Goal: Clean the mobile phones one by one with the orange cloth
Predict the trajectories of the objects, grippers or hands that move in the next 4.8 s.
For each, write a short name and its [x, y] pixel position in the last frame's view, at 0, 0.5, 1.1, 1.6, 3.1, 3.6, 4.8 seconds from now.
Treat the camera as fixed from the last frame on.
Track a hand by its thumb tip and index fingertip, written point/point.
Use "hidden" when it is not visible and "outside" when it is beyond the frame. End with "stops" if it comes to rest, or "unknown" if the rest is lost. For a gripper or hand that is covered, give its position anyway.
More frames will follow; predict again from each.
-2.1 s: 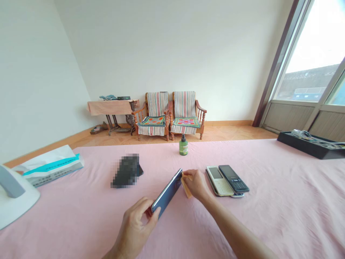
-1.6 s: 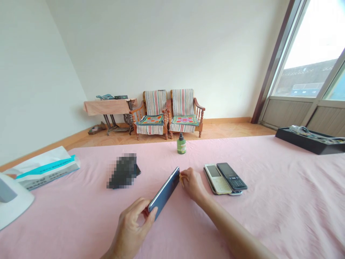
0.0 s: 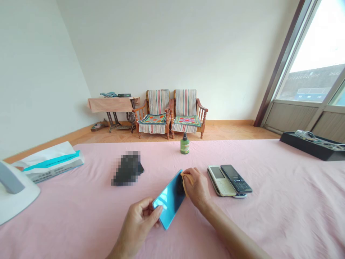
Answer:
blue smartphone: [170, 199] [174, 203] [173, 196] hidden [166, 190] [166, 186] [164, 181]
orange cloth: [183, 181] [190, 187] [192, 191] [186, 196] [178, 219] [179, 220] [184, 223]
right hand: [187, 178]/[182, 177] [192, 178]/[187, 178] [194, 180]/[188, 180] [188, 185]/[182, 185] [181, 204]/[174, 203] [185, 204]/[177, 202] [178, 199]/[175, 200]

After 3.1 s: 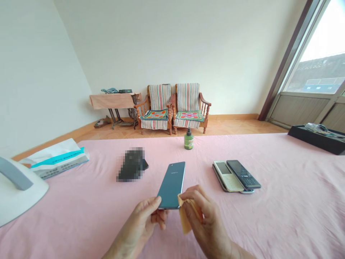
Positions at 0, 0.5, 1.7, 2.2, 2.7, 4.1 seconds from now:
blue smartphone: [172, 186] [172, 182] [170, 177] [173, 185] [178, 194] [175, 193]
orange cloth: [185, 215] [187, 217] [191, 219] [195, 229] [202, 230] [188, 200]
left hand: [163, 198]/[167, 213] [164, 199]/[170, 208] [166, 196]/[174, 192] [169, 201]/[170, 211] [163, 209]/[165, 209] [167, 206]/[173, 202]
right hand: [187, 200]/[181, 199] [193, 201]/[184, 198] [185, 195]/[181, 196] [184, 202]/[184, 211] [191, 204]/[195, 208] [193, 202]/[187, 198]

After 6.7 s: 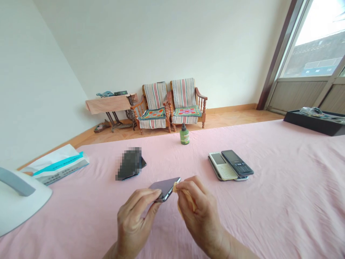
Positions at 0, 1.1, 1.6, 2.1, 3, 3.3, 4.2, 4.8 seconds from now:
orange cloth: [178, 194] [183, 204] [181, 205] [181, 210] [191, 194] [183, 204] [185, 201] [192, 210]
left hand: [157, 201]/[160, 197] [161, 202]/[165, 198] [162, 201]/[166, 197] [162, 201]/[165, 198] [159, 202]/[162, 198] [160, 203]/[164, 199] [161, 204]/[165, 200] [161, 205]/[172, 202]
right hand: [184, 194]/[176, 192] [182, 203]/[176, 200] [181, 203]/[174, 201] [182, 208]/[174, 206] [191, 182]/[186, 182] [185, 193]/[178, 189] [188, 192]/[182, 191] [188, 193]/[184, 197]

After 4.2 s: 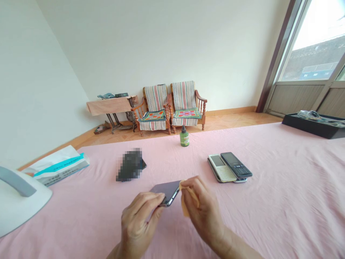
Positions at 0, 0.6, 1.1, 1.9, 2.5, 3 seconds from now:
blue smartphone: [166, 191] [166, 195] [166, 190] [172, 203] stops
orange cloth: [185, 201] [192, 211] [180, 207] [169, 192] [174, 186] [176, 181]
left hand: [162, 205]/[166, 201] [161, 205]/[172, 203] [156, 187]/[155, 180] [168, 193]/[168, 199] stops
right hand: [188, 192]/[182, 191] [188, 194]/[184, 198] [184, 205]/[177, 209] [174, 188]/[169, 194] [179, 187]/[173, 192] [179, 181]/[172, 185]

